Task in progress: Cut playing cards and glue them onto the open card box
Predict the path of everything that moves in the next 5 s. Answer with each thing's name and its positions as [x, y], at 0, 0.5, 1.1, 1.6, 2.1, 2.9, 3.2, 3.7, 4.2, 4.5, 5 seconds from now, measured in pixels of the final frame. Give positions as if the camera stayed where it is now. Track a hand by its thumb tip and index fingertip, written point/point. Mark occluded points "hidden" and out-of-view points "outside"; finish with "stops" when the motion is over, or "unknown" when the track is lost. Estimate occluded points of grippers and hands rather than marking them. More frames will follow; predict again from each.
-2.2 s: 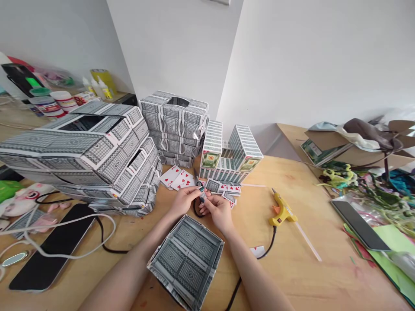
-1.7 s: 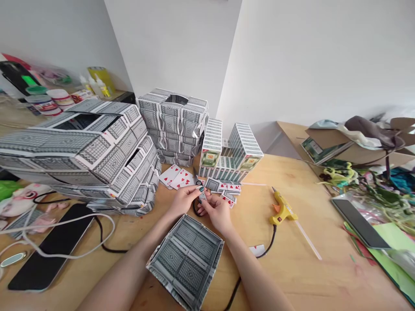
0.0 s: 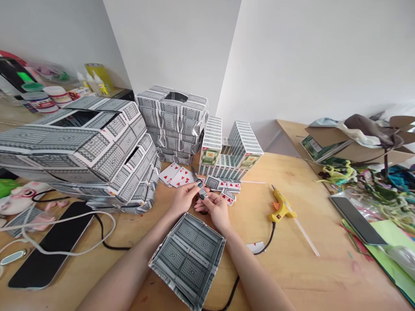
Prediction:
black scissors: [198, 203] [198, 203] [198, 203] [198, 203] [198, 203] [198, 203] [198, 203] [198, 203] [200, 192] [201, 195] [197, 198]
small playing card piece: [202, 191] [202, 190] [202, 192] [203, 190] [202, 192] [200, 193] [203, 191] [200, 187] [185, 176] [181, 177] [180, 183]
left hand: [202, 187]/[207, 185] [202, 188]/[207, 187] [202, 187]/[208, 187] [205, 190]/[203, 203] [206, 191]/[207, 188] [201, 187]/[205, 188] [200, 189]/[205, 183] [197, 187]/[195, 194] [185, 181]/[185, 187] [180, 179]/[181, 186] [174, 178]/[174, 186]
right hand: [203, 196]/[202, 198] [204, 194]/[203, 204] [204, 195]/[205, 202] [205, 195]/[206, 203] [202, 197]/[204, 204] [205, 196]/[198, 201] [207, 195]/[202, 199] [212, 192]/[208, 197] [205, 200]/[205, 194] [207, 202]/[209, 197] [199, 203]/[207, 190]

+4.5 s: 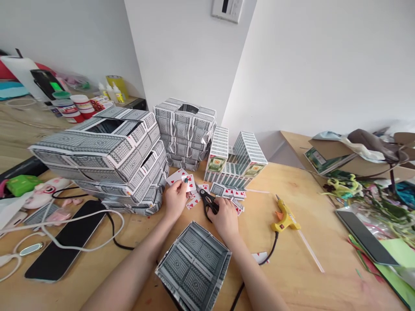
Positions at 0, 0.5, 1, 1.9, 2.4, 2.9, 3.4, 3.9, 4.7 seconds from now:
right hand: [212, 208]/[214, 203] [205, 208]/[212, 196] [208, 211]/[203, 208] [207, 210]/[203, 210] [207, 209]/[201, 208] stops

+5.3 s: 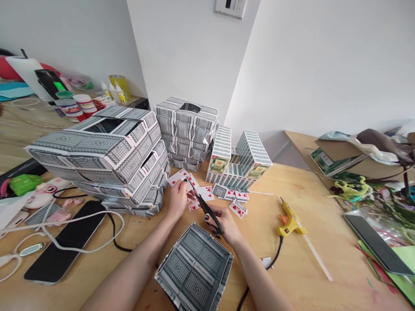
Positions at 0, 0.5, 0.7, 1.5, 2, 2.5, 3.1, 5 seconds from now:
black scissors: [204, 206] [205, 205] [206, 205] [205, 205] [209, 198] [207, 201] [214, 211] [214, 211]
small playing card piece: [191, 182] [191, 182] [194, 183] [192, 184] [191, 182] [197, 186] [208, 198] hidden
left hand: [187, 184]/[189, 187] [187, 183]/[189, 188] [190, 185]/[190, 190] [189, 184]/[187, 192] [193, 185]/[192, 191] [197, 188]/[197, 183] [209, 200]/[211, 203] [227, 195]/[216, 187]
right hand: [205, 216]/[199, 210] [205, 217]/[199, 209] [207, 216]/[200, 209] [204, 216]/[199, 207] [212, 210]/[214, 194] [214, 213]/[212, 195] [217, 205]/[215, 205] unknown

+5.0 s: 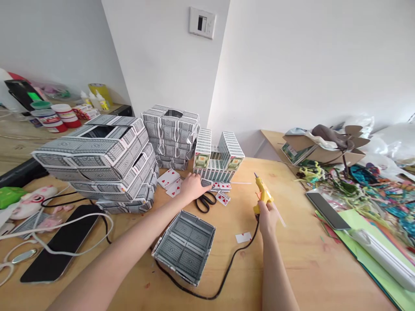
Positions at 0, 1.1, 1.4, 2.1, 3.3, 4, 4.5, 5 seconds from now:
yellow hot glue gun: hidden [235, 192] [222, 192] [221, 197] [215, 200] [215, 200] [223, 195] [251, 193]
red hearts playing card: [206, 182] [190, 187] [186, 184] [192, 188] [196, 191] stops
left hand: [210, 186]/[201, 181] [187, 185]/[190, 178] [184, 182]/[188, 178] [189, 185]/[191, 184] [191, 189]/[191, 189] stops

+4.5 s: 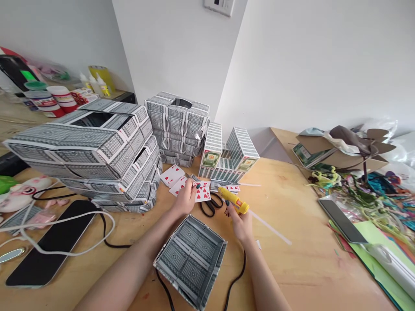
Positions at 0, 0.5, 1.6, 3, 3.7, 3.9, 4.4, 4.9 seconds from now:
yellow hot glue gun: [234, 200] [265, 200] [225, 214] hidden [291, 206] stops
left hand: [195, 187]/[196, 187] [198, 187]/[199, 189] [205, 195]/[205, 190] [213, 184]/[215, 184] [257, 186]/[263, 189] [257, 184]/[264, 187] [262, 186]/[259, 187] [269, 183]/[265, 186]
right hand: [229, 204]/[226, 210] [258, 203]/[256, 206] [226, 216]/[222, 205] unknown

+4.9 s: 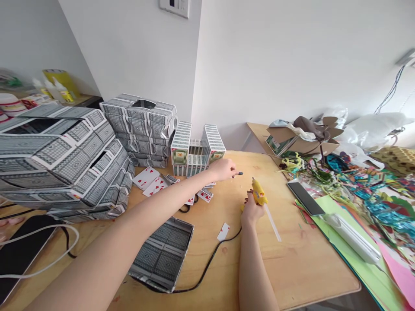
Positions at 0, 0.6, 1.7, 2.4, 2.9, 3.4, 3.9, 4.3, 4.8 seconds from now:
yellow hot glue gun: [258, 192] [253, 191] [252, 191] [227, 195] [210, 200] [202, 204] [202, 204] [205, 200] [205, 200]
red hearts playing card: hidden [186, 197] [186, 197] [181, 188] [172, 191] [173, 193] [168, 191] [171, 191] [172, 199]
left hand: [236, 174]/[234, 177] [203, 170]/[216, 172] [210, 169]/[206, 175] [179, 187]/[184, 183] [171, 191]/[172, 185] [171, 195]/[173, 188] [166, 194]/[167, 184] [169, 193]/[170, 186] [168, 198]/[170, 196]
right hand: [251, 195]/[252, 191] [246, 193]/[247, 190] [244, 193]/[245, 190] [225, 195]/[221, 197] [204, 202]/[202, 206] [197, 207]/[195, 206] [197, 207]/[197, 206] [199, 202]/[198, 203] [200, 204]/[198, 206]

